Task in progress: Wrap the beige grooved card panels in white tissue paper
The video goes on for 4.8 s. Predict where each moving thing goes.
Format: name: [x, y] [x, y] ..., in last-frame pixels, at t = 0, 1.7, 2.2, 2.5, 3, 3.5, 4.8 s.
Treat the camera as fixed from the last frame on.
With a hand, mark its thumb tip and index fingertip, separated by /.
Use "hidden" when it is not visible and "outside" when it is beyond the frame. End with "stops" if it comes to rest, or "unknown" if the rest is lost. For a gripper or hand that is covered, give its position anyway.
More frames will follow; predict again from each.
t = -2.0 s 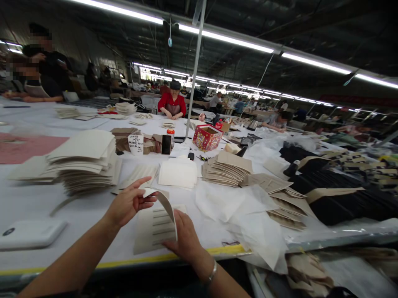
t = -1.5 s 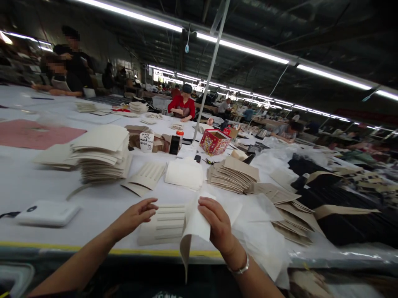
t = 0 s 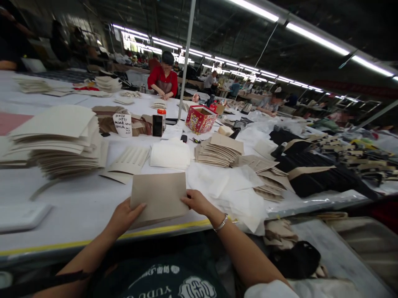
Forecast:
left hand: [146, 204]/[144, 202] [144, 207]/[140, 209] [144, 207]/[140, 210] unknown
right hand: [182, 200]/[182, 202] [183, 205]/[183, 204] [184, 204]/[182, 203] [184, 204]/[182, 203] [183, 205]/[182, 204] [183, 206]/[182, 206] [182, 211]/[181, 210]

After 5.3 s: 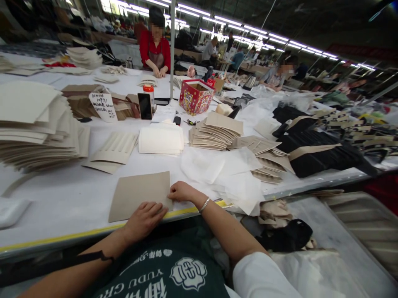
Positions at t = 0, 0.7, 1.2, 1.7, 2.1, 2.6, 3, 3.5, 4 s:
left hand: [159, 217]/[167, 211] [161, 215]/[169, 212] [162, 215]/[170, 212] [161, 214]/[172, 211] [161, 215]/[174, 211] [164, 213]/[173, 209] [169, 203]/[168, 205] [168, 203]/[166, 203] [167, 202]/[167, 202]
right hand: [170, 196]/[173, 200] [172, 205]/[175, 209] [174, 205]/[175, 210] [171, 194]/[174, 199] [172, 192]/[173, 195] [174, 192]/[172, 193] [173, 183]/[172, 184] [173, 179]/[173, 180] [175, 175]/[173, 178]

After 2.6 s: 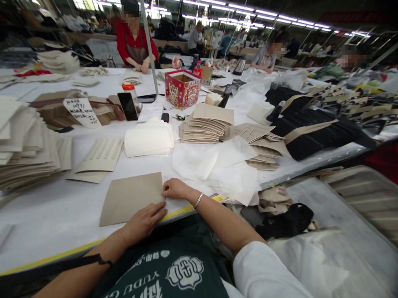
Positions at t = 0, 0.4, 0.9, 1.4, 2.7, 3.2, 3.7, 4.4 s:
beige card sheet: [132, 197] [132, 198] [132, 198] [132, 197] [135, 204] [138, 206] [134, 206] [133, 208]
left hand: [157, 219]/[166, 213] [161, 207]/[161, 209] [161, 206]/[159, 207] [160, 206]/[159, 206] [143, 236]/[145, 224] [119, 245]/[120, 232] [111, 242]/[113, 229] [132, 226]/[139, 218]
right hand: [165, 195]/[164, 196] [164, 185]/[164, 186] [164, 181]/[164, 182] [165, 177]/[165, 179] [160, 222]/[147, 224] [156, 224]/[145, 225] [153, 225]/[146, 221] [146, 220]/[137, 218]

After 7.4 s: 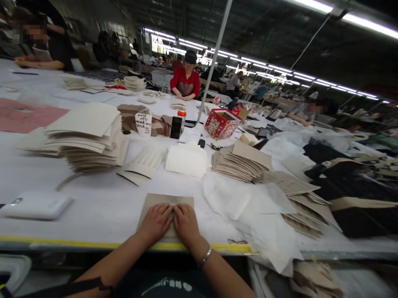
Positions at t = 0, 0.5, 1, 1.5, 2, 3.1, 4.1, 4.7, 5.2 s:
flat cream creasing tool: hidden hidden hidden hidden hidden hidden [200, 188] [201, 232] [165, 191]
left hand: [169, 218]/[172, 209] [159, 209]/[158, 203] [163, 208]/[163, 199] [160, 211]/[160, 199] [158, 218]/[158, 202] [157, 219]/[157, 206] [158, 216]/[157, 202] [153, 214]/[155, 202] [147, 218]/[154, 206]
right hand: [177, 216]/[174, 208] [179, 211]/[179, 207] [179, 207]/[178, 203] [192, 236]/[186, 224] [224, 221]/[218, 216] [225, 170]/[225, 171] [197, 183]/[196, 190] [196, 226]/[197, 236] [161, 195]/[162, 197]

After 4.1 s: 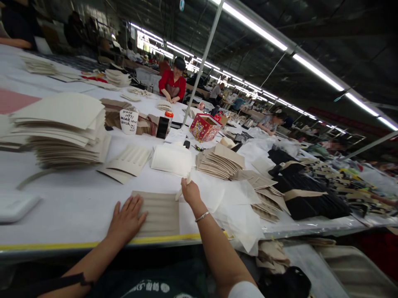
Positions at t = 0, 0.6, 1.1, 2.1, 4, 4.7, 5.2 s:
beige card sheet: [156, 214] [156, 214] [156, 214] [155, 214] [151, 208] stops
flat cream creasing tool: [185, 184] [186, 223] [152, 187] [186, 235] hidden [160, 182] [168, 201]
left hand: [143, 213]/[141, 199] [138, 211]/[140, 199] [131, 215]/[139, 204] [138, 213]/[141, 201] [146, 232]/[150, 205] stops
right hand: [183, 179]/[181, 186] [182, 218]/[182, 227] [148, 191]/[148, 193] [179, 232]/[177, 234] unknown

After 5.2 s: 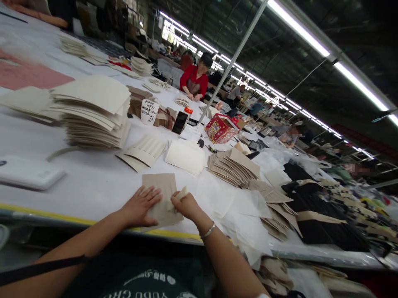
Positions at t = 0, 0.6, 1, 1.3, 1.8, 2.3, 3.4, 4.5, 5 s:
flat cream creasing tool: [180, 196] [175, 202] [173, 190] [174, 198] [169, 209] [164, 182] [160, 190] [161, 222] [190, 191]
left hand: [155, 224]/[162, 197] [156, 224]/[158, 194] [155, 225]/[158, 194] [156, 226]/[158, 193] [153, 226]/[155, 191] [146, 227]/[150, 190] [147, 224]/[149, 189] [136, 194]/[147, 183] [151, 215]/[157, 203]
right hand: [174, 198]/[171, 203] [169, 203]/[168, 207] [169, 192]/[167, 196] [168, 200]/[165, 206] [164, 209]/[164, 213] [159, 185]/[159, 190] [155, 192]/[153, 196] [151, 218]/[148, 224] [180, 191]/[179, 188]

